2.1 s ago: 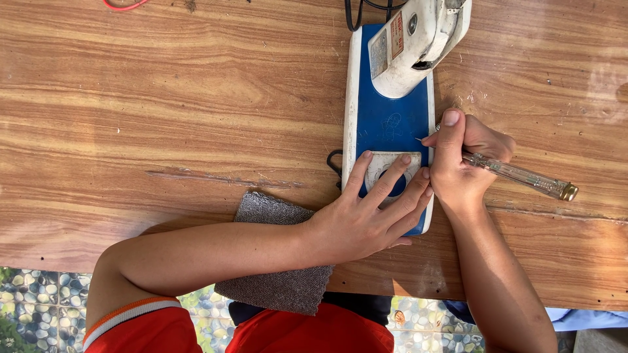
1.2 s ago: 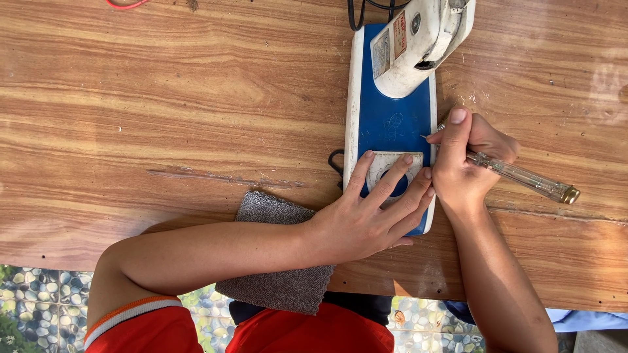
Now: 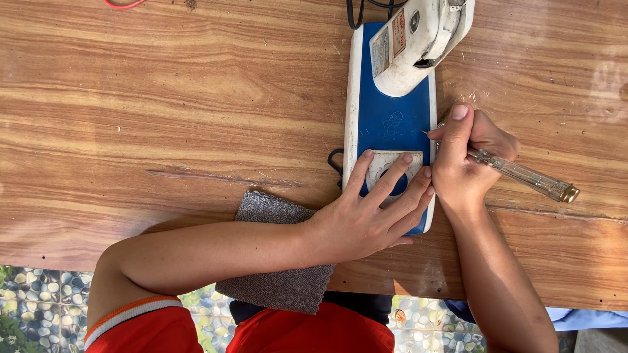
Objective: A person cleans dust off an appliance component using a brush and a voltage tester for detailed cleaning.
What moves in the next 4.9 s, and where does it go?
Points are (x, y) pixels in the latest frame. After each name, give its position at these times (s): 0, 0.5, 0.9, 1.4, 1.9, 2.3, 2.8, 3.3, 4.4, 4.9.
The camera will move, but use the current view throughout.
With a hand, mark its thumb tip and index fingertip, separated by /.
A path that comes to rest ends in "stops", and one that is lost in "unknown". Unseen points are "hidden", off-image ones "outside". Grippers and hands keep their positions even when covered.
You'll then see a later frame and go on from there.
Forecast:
clear-handled voltage tester screwdriver: (500, 164) (501, 166) (504, 149) (510, 150) (503, 149) (500, 156) (497, 155) (497, 157) (491, 156) (490, 155)
left hand: (418, 238)/(432, 188) (415, 238)/(433, 189) (416, 236)/(432, 187) (415, 234)/(433, 186) (417, 217)/(431, 186) (416, 230)/(431, 186) (414, 212)/(430, 186) (413, 236)/(430, 187) stops
right hand: (466, 105)/(432, 138) (467, 108)/(433, 140) (468, 100)/(434, 132) (507, 113)/(450, 119) (469, 94)/(429, 131) (452, 103)/(426, 139) (451, 105)/(425, 140) (446, 107)/(422, 141) (438, 107)/(417, 138) (435, 107)/(416, 136)

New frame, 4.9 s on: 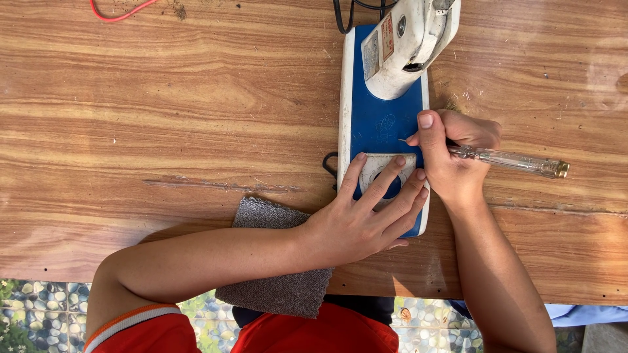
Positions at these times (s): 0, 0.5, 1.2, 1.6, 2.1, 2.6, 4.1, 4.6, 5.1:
clear-handled voltage tester screwdriver: (484, 155) (491, 150) (488, 151) (488, 151) (488, 148) (488, 149) (488, 145) (492, 143) (494, 141)
right hand: (427, 109)/(410, 138) (441, 101)/(417, 135) (433, 104)/(414, 137) (431, 104)/(413, 137) (431, 100)/(415, 134) (431, 100)/(416, 135) (436, 95)/(420, 128) (442, 94)/(420, 130) (448, 93)/(420, 130)

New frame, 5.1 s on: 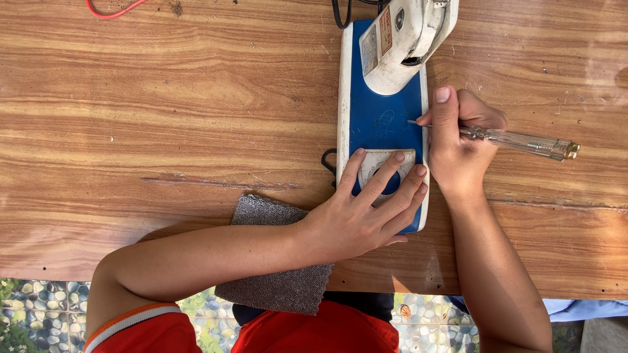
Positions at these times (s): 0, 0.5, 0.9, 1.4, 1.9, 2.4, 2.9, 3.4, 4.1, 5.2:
clear-handled voltage tester screwdriver: (494, 135) (500, 137) (501, 138) (499, 137) (501, 139) (509, 153) (496, 145) (491, 143) stops
right hand: (447, 87)/(419, 125) (453, 88)/(425, 127) (453, 88)/(427, 128) (452, 86)/(425, 125) (452, 88)/(427, 131) (513, 119)/(445, 114) (465, 94)/(433, 125) (443, 91)/(426, 131) (441, 91)/(420, 130) (436, 95)/(417, 133)

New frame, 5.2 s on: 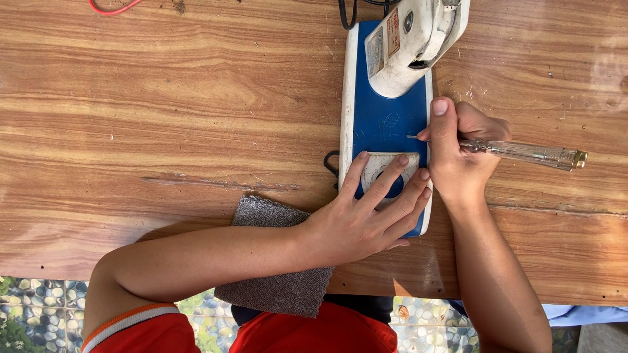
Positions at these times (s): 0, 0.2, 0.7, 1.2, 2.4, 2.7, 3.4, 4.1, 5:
left hand: (410, 236)/(428, 190) (415, 233)/(428, 190) (412, 237)/(429, 190) (410, 237)/(429, 190) (415, 233)/(430, 189) (415, 232)/(429, 189) (416, 236)/(431, 189) (416, 236)/(430, 188) (419, 225)/(429, 188)
right hand: (442, 98)/(421, 136) (440, 99)/(421, 137) (454, 91)/(428, 129) (453, 89)/(428, 129) (456, 98)/(429, 136) (461, 97)/(434, 137) stops

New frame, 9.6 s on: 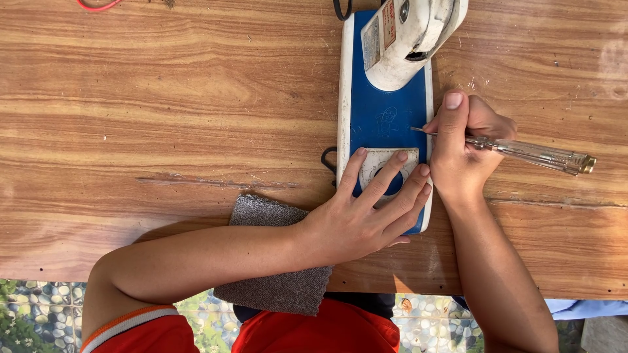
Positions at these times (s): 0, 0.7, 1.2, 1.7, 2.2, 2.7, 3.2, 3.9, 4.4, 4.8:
clear-handled voltage tester screwdriver: (503, 146) (505, 146) (507, 146) (507, 146) (505, 145) (507, 145) (505, 146) (508, 147) (510, 153) (549, 155)
right hand: (458, 91)/(429, 132) (462, 92)/(432, 134) (470, 91)/(432, 132) (467, 91)/(432, 132) (465, 91)/(428, 133) (468, 90)/(432, 133) (464, 92)/(431, 132) (469, 93)/(433, 133) (478, 96)/(436, 132) (563, 129)/(500, 107)

